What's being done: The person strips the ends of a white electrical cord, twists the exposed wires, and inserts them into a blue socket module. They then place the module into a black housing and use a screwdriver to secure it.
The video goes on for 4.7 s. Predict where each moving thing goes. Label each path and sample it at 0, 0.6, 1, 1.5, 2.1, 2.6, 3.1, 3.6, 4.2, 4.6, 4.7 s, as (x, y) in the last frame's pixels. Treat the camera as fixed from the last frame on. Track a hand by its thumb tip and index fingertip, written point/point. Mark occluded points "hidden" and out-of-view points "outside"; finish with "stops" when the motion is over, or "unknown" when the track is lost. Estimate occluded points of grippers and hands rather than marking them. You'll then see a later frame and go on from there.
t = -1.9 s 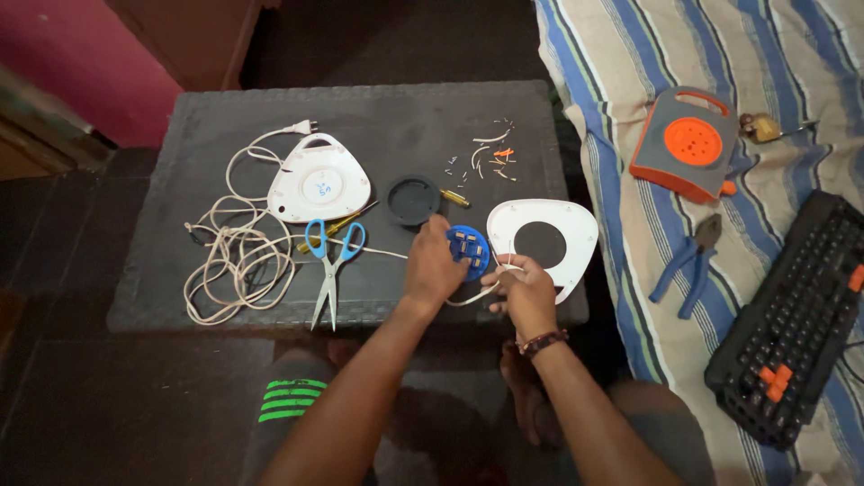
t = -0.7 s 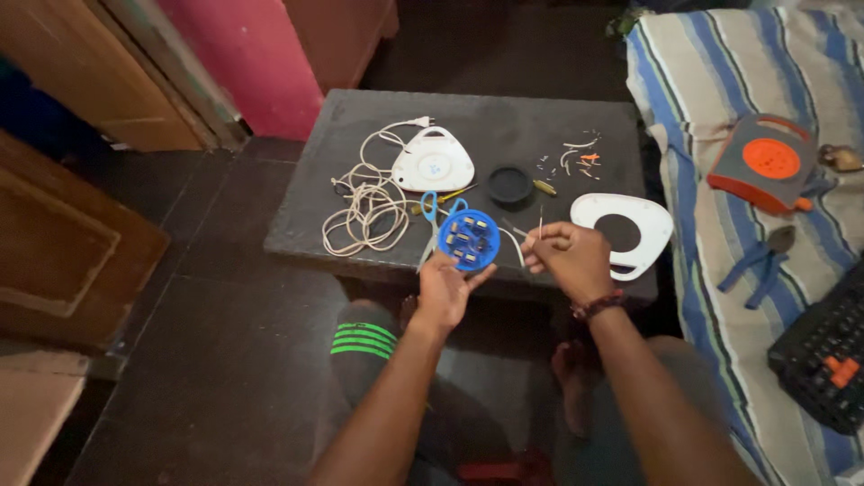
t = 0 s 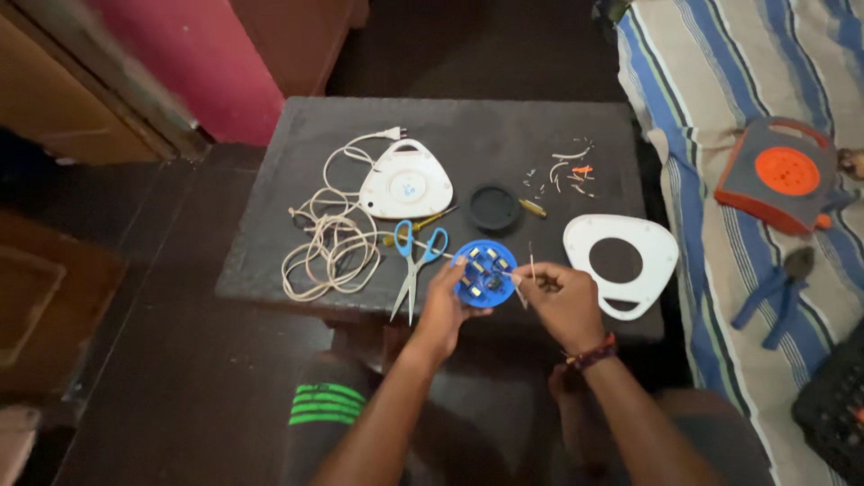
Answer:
left hand: (459, 260)/(477, 256) (467, 254)/(473, 250) (477, 260)/(477, 249) (486, 263)/(478, 252) (483, 272)/(478, 253) (489, 275)/(475, 253) (495, 275)/(485, 252) (488, 269)/(485, 252) (496, 268)/(466, 248) (495, 272)/(457, 245) (497, 275)/(460, 244)
right hand: (515, 278)/(515, 276) (506, 279)/(505, 275) (511, 278)/(512, 271) (511, 275)/(513, 269) (510, 277)/(511, 271) (509, 284)/(503, 277) (514, 271)/(513, 263) (509, 275)/(511, 270) (508, 275)/(502, 269) (519, 274)/(512, 258) (520, 276)/(513, 275)

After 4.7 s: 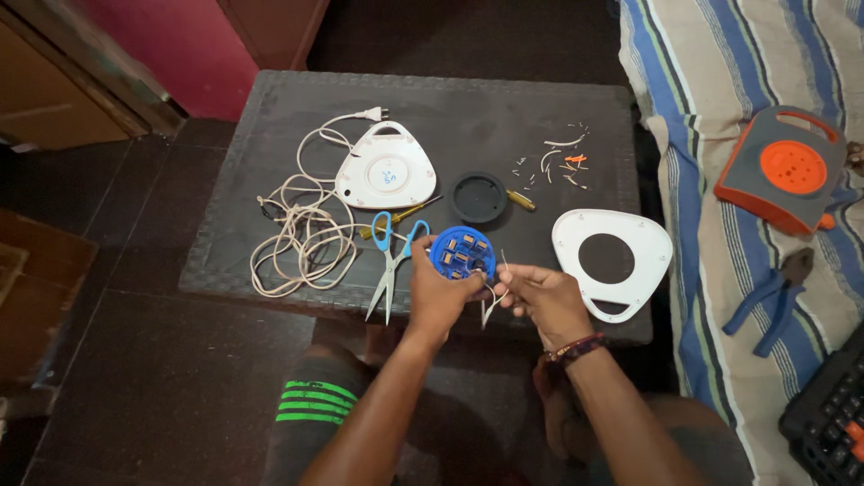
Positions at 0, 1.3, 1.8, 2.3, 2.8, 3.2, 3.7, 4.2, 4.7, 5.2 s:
round blue socket module: (463, 257) (471, 262) (472, 261) (477, 263) (473, 263) (476, 263) (476, 263) (477, 261) (480, 262) (467, 261)
left hand: (481, 274)/(444, 239) (489, 280)/(473, 250) (480, 271)/(470, 250) (484, 276)/(474, 257) (478, 277)/(472, 252) (485, 274)/(476, 253) (485, 274)/(476, 253) (484, 275)/(476, 252) (482, 276)/(471, 253) (476, 275)/(461, 258)
right hand: (507, 275)/(499, 272) (505, 283)/(501, 277) (504, 284)/(500, 278) (508, 277)/(508, 277) (498, 280)/(498, 289) (500, 282)/(501, 291) (502, 283)/(501, 294) (501, 277)/(502, 288) (499, 278)/(497, 281) (493, 290)/(491, 279)

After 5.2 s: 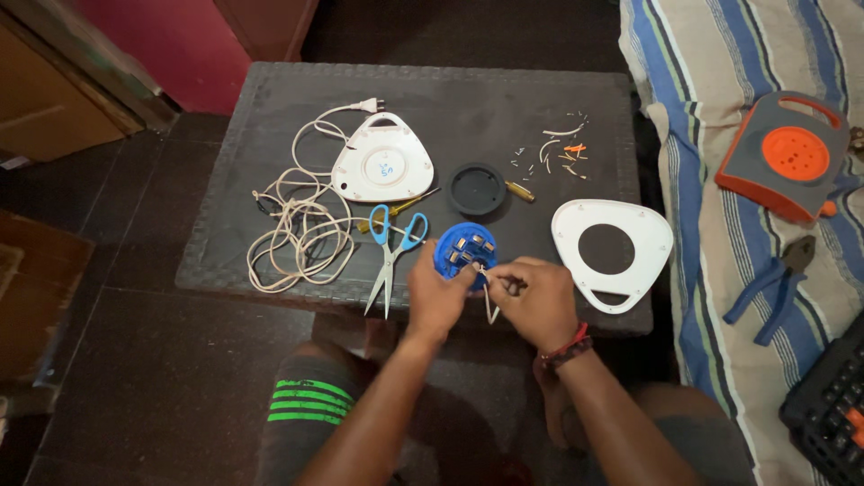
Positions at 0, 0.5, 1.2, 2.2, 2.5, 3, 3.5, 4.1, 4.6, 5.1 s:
round blue socket module: (466, 252) (476, 251) (468, 253) (453, 243) (450, 237) (415, 237) (415, 244) (435, 234) (435, 223) (479, 263)
round black housing: (477, 189) (477, 189) (477, 189) (477, 189) (477, 189) (477, 189) (500, 226) (473, 231) (491, 251) (531, 267)
left hand: (475, 267)/(460, 249) (483, 267)/(476, 243) (476, 267)/(471, 247) (458, 254)/(455, 239) (459, 254)/(445, 234) (435, 251)/(396, 229) (426, 266)/(396, 226) (447, 253)/(439, 239) (442, 245)/(433, 221) (483, 279)/(466, 237)
right hand: (493, 282)/(491, 271) (504, 274)/(502, 274) (495, 271)/(497, 280) (486, 261)/(487, 267) (480, 250)/(481, 262) (473, 230)/(492, 192) (492, 262)/(503, 241) (477, 261)/(481, 208) (476, 241)/(484, 246) (537, 309)/(538, 230)

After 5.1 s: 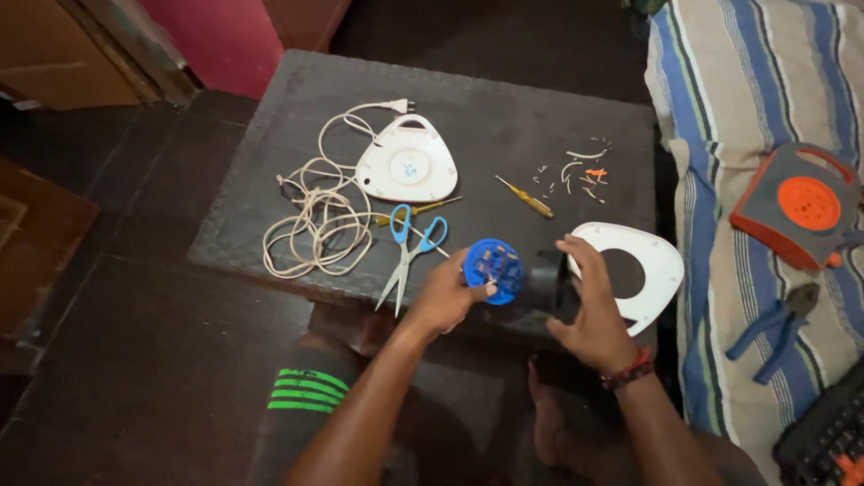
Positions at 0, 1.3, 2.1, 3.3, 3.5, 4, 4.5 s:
round blue socket module: (493, 271) (505, 289) (503, 292) (499, 294) stops
round black housing: (547, 281) (531, 293) (528, 297) (526, 295) (526, 293) (521, 295) (520, 295)
left hand: (495, 288)/(483, 245) (499, 294)/(499, 256) (496, 293)/(500, 258) (488, 291)/(478, 273) (487, 294)/(476, 271) (487, 290)/(487, 285) (486, 292)/(486, 285)
right hand: (548, 322)/(559, 246) (534, 335)/(525, 259) (532, 334)/(528, 258) (514, 326)/(533, 253) (514, 325)/(533, 252) (505, 327)/(527, 257) (505, 329)/(527, 258)

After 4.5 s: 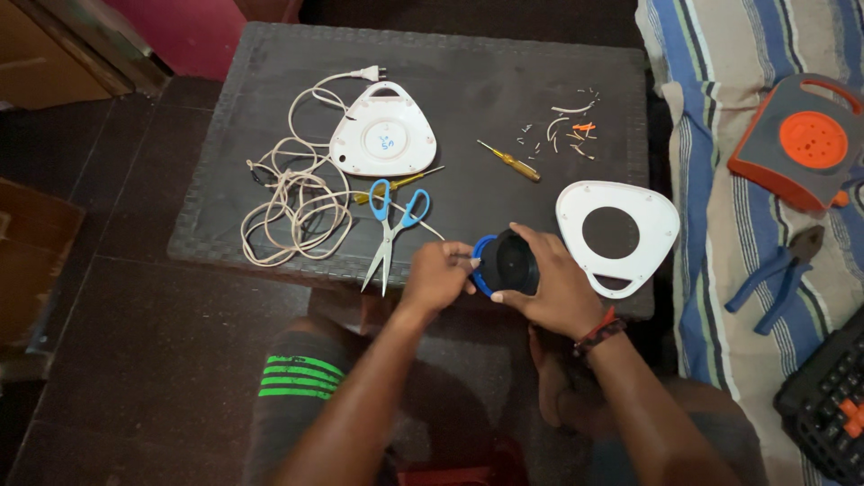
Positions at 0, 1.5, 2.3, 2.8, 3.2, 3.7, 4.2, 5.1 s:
round blue socket module: (485, 265) (473, 272) (482, 268) (481, 260) (480, 252) (480, 241) (475, 231) (481, 228)
left hand: (476, 263)/(477, 256) (457, 269)/(467, 267) (469, 257)/(476, 259) (476, 278)/(481, 260) (472, 274)/(477, 252) (462, 246)/(480, 236) (465, 240)/(478, 239) (472, 235)/(480, 251)
right hand: (497, 300)/(515, 225) (495, 315)/(488, 232) (497, 290)/(512, 227) (488, 298)/(512, 214) (485, 295)/(508, 212) (493, 293)/(514, 206) (491, 296)/(496, 212) (491, 299)/(498, 211)

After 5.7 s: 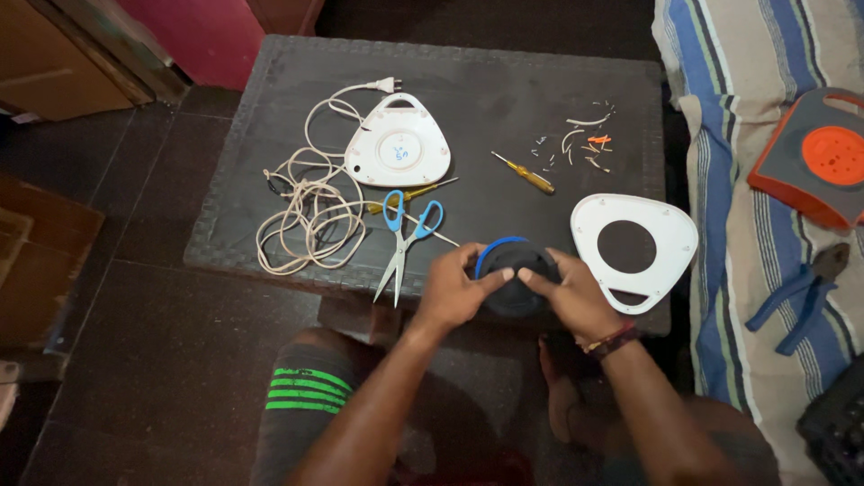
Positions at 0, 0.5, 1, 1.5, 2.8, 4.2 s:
round blue socket module: (495, 250) (510, 265) (507, 247) (467, 252) (496, 262) (483, 266)
round black housing: (516, 277) (538, 266) (514, 276) (498, 254) (498, 234) (512, 263)
left hand: (511, 273)/(502, 257) (488, 263)/(490, 251) (502, 275)/(485, 257) (488, 255)/(479, 257) (488, 250)/(470, 225) (486, 275)/(488, 245)
right hand: (523, 275)/(518, 264) (550, 257)/(537, 255) (513, 280)/(519, 258) (510, 249)/(535, 228) (555, 178)/(562, 169) (528, 281)/(528, 277)

